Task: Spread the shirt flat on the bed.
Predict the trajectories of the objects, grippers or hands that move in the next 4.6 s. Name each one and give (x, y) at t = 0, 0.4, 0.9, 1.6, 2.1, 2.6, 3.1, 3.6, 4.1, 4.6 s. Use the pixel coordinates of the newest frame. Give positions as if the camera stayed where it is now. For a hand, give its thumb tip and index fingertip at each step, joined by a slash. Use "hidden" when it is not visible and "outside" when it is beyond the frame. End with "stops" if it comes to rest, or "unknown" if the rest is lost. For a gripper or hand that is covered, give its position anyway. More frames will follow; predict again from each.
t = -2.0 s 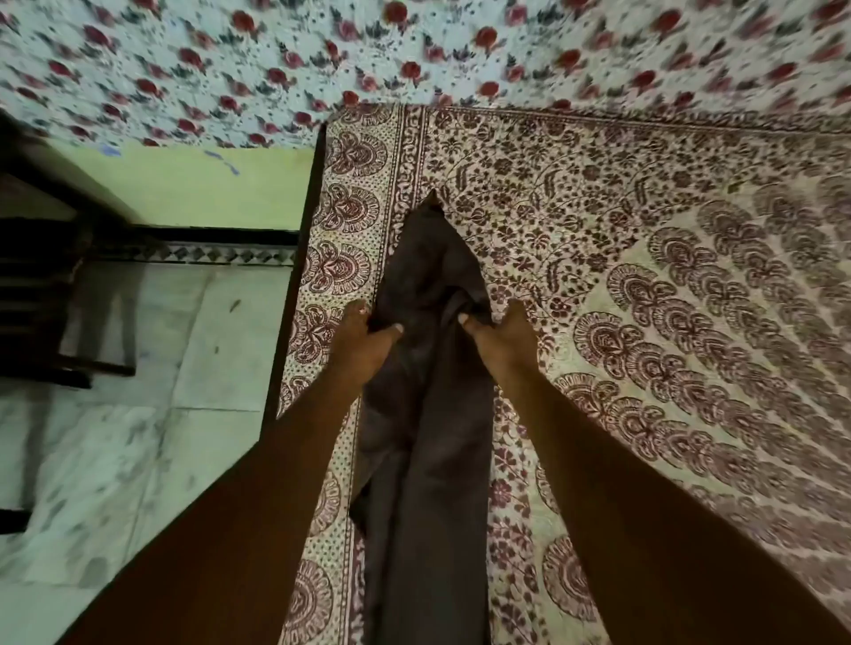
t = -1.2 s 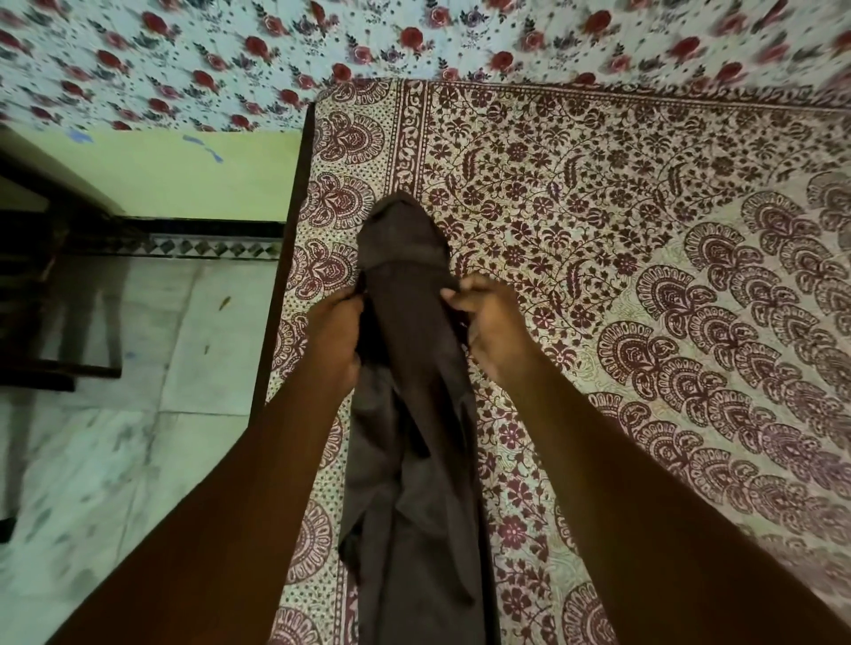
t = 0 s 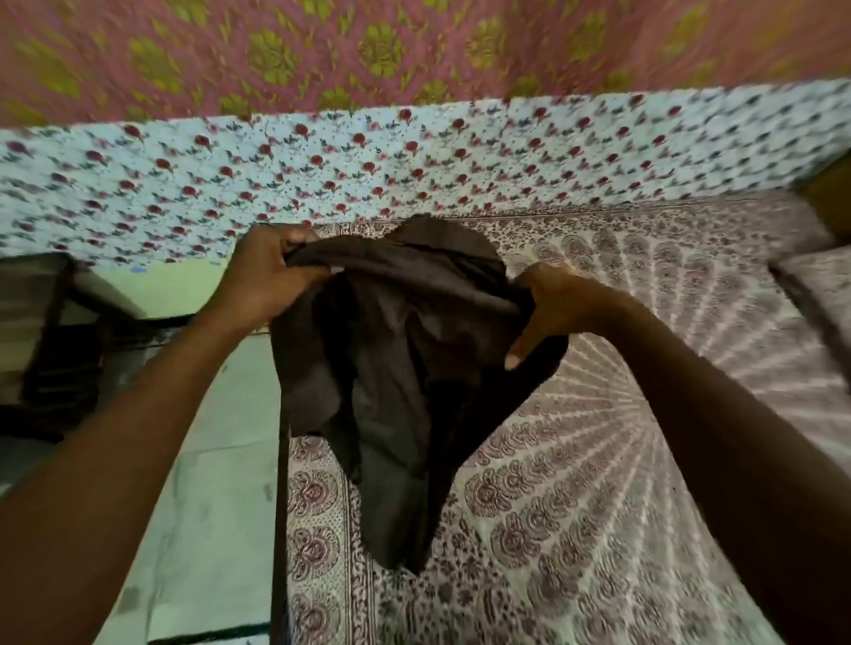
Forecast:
dark brown long-sleeved shirt: (403, 366) (504, 350) (838, 410) outside outside outside outside (725, 406) (664, 405) (618, 388)
left hand: (338, 271)/(326, 273) (417, 279)/(426, 259) (711, 330)/(745, 324) outside outside outside (702, 390)/(715, 343) (599, 358)/(608, 314) (575, 345)/(569, 310) (561, 308)/(551, 310)
right hand: (506, 359)/(511, 314) (718, 270)/(703, 268) outside outside outside outside outside (817, 308)/(804, 292) (690, 311)/(689, 311) (627, 309)/(628, 300)

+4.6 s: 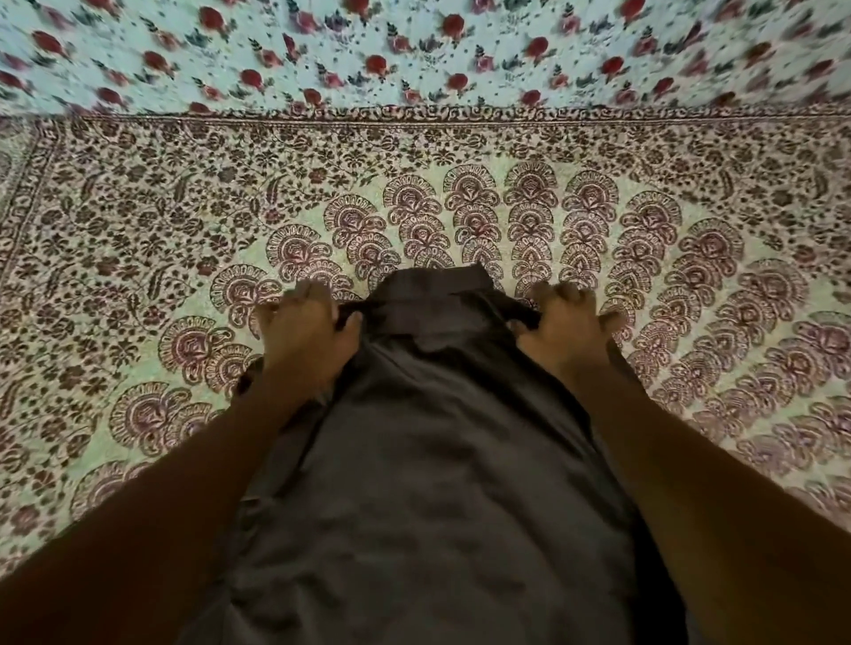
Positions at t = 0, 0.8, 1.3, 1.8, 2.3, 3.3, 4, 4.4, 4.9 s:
dark brown long-sleeved shirt: (439, 512) (426, 465) (419, 454) (430, 445) (459, 443) (468, 460) (434, 508) (440, 528) (445, 553)
left hand: (358, 317)/(333, 321) (363, 248)/(340, 233) (282, 287)/(264, 284) (407, 335)/(404, 296) (458, 398)/(436, 294) (460, 402)/(444, 299) (365, 456)/(341, 397) (313, 469)/(266, 429) (328, 581)/(284, 524)
right hand: (519, 328)/(531, 306) (472, 318)/(484, 276) (473, 318)/(485, 276) (476, 316)/(487, 277) (566, 281)/(590, 252) (577, 358)/(601, 312) (444, 441)/(458, 387) (522, 458)/(568, 419) (573, 551)/(623, 505)

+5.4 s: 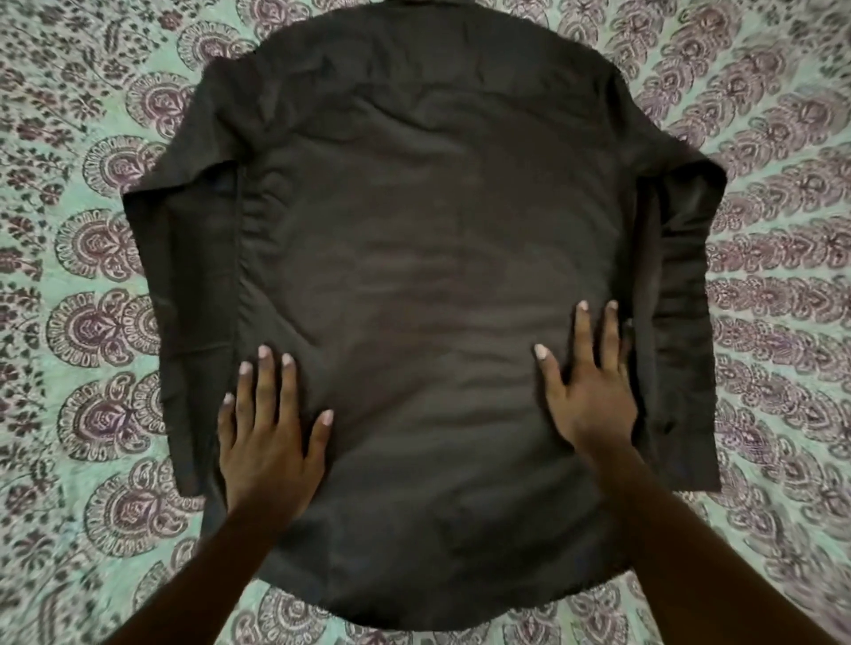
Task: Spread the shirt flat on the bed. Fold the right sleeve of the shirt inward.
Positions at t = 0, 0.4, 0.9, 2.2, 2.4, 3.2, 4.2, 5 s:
dark brown long-sleeved shirt: (432, 293) (433, 302) (433, 320) (447, 357) (448, 352) (438, 368) (430, 336) (438, 319)
left hand: (323, 412)/(280, 360) (301, 473)/(261, 421) (423, 535)/(378, 432) (421, 614)/(422, 565) (429, 624)/(442, 556) (402, 563)/(369, 499) (396, 588)/(335, 484) (512, 524)/(515, 421)
right hand: (547, 348)/(591, 308) (514, 429)/(542, 375) (493, 493)/(520, 433) (489, 571)/(488, 559) (488, 544)/(489, 541) (481, 565)/(487, 509) (539, 584)/(587, 523) (599, 500)/(623, 455)

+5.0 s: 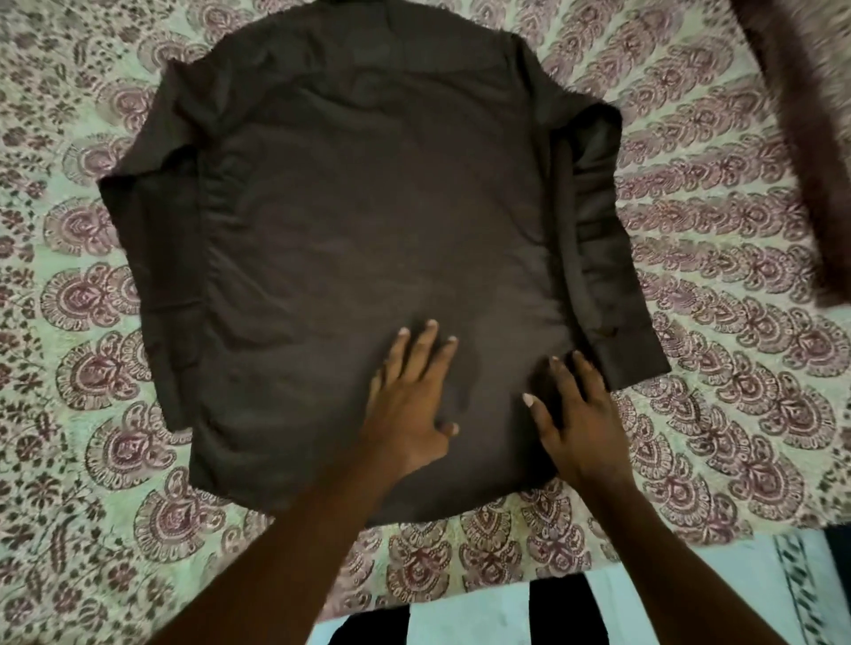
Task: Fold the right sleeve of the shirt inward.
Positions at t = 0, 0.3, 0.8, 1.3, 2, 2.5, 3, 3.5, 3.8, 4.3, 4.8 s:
dark brown long-sleeved shirt: (376, 253) (394, 243) (503, 193) (535, 172) (577, 138) (585, 102) (553, 118) (513, 118) (441, 186) (394, 194) (400, 196)
left hand: (456, 420)/(450, 331) (570, 337)/(562, 285) (624, 223)/(617, 199) (752, 159)/(732, 169) (730, 160)/(732, 147) (715, 76)/(686, 52) (686, 133)/(670, 90) (653, 96)/(639, 80) (472, 111)/(444, 91) (440, 126)/(416, 95) (445, 126)/(415, 95)
right hand: (532, 394)/(553, 359) (640, 316)/(676, 316) (805, 227)/(808, 219) (786, 285)/(770, 255) (817, 159)/(837, 155) outside outside (735, 101)/(746, 77) (551, 91)/(550, 54) (501, 85)/(508, 49) (495, 94)/(502, 60)

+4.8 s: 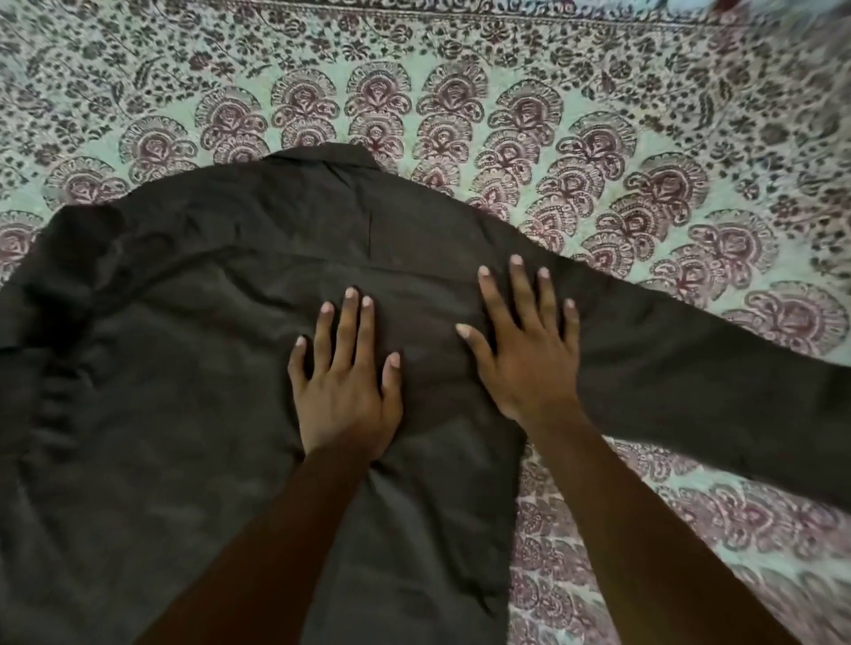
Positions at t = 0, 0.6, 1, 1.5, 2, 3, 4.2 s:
dark brown long-sleeved shirt: (279, 472) (325, 472) (380, 445) (404, 443) (276, 522) (218, 540) (212, 637)
left hand: (388, 355)/(358, 303) (607, 396)/(604, 335) (613, 392)/(613, 332) (615, 396)/(610, 335) (467, 574)/(432, 498) outside outside
right hand: (467, 326)/(491, 274) (647, 389)/(672, 334) (754, 438)/(789, 377) outside (503, 424)/(496, 346) outside/(355, 610) outside

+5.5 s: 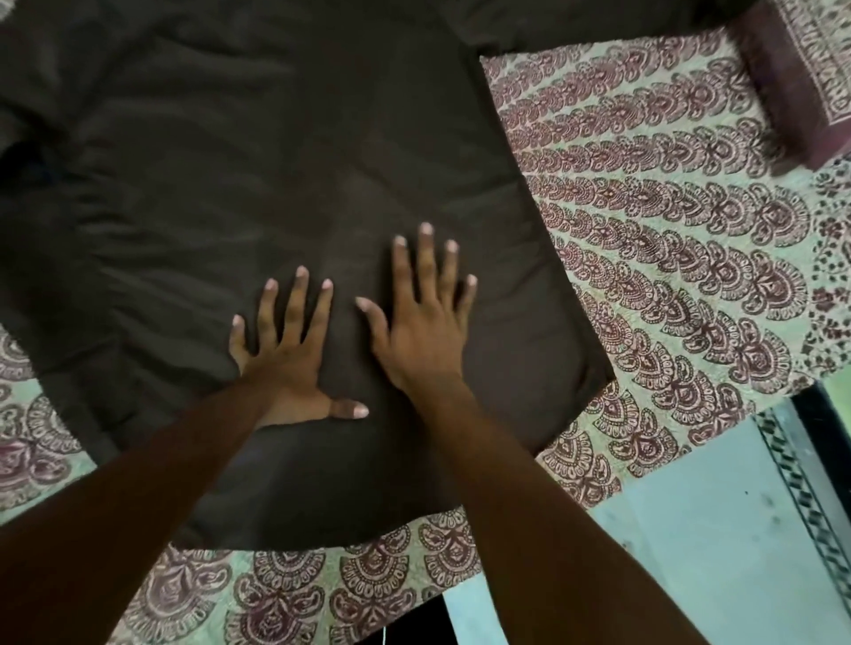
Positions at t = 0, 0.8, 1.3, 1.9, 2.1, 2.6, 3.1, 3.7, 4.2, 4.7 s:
dark brown long-sleeved shirt: (306, 193) (317, 207) (300, 211) (288, 210) (285, 213) (291, 192) (279, 175) (257, 169) (219, 163) (241, 149)
left hand: (378, 415)/(323, 279) (349, 532)/(329, 452) (278, 483)/(243, 413) (182, 378)/(176, 336) (150, 292)/(139, 249) (112, 246)/(94, 199) (116, 249)/(84, 195) (121, 251)/(88, 195) outside outside
right hand: (365, 299)/(405, 244) (379, 433)/(374, 367) (322, 440)/(301, 373) (282, 407)/(257, 349) (259, 414)/(215, 364) (196, 324)/(173, 260) (109, 143)/(94, 92) (91, 58)/(104, 6) (111, 85)/(118, 37) (113, 87)/(118, 37)

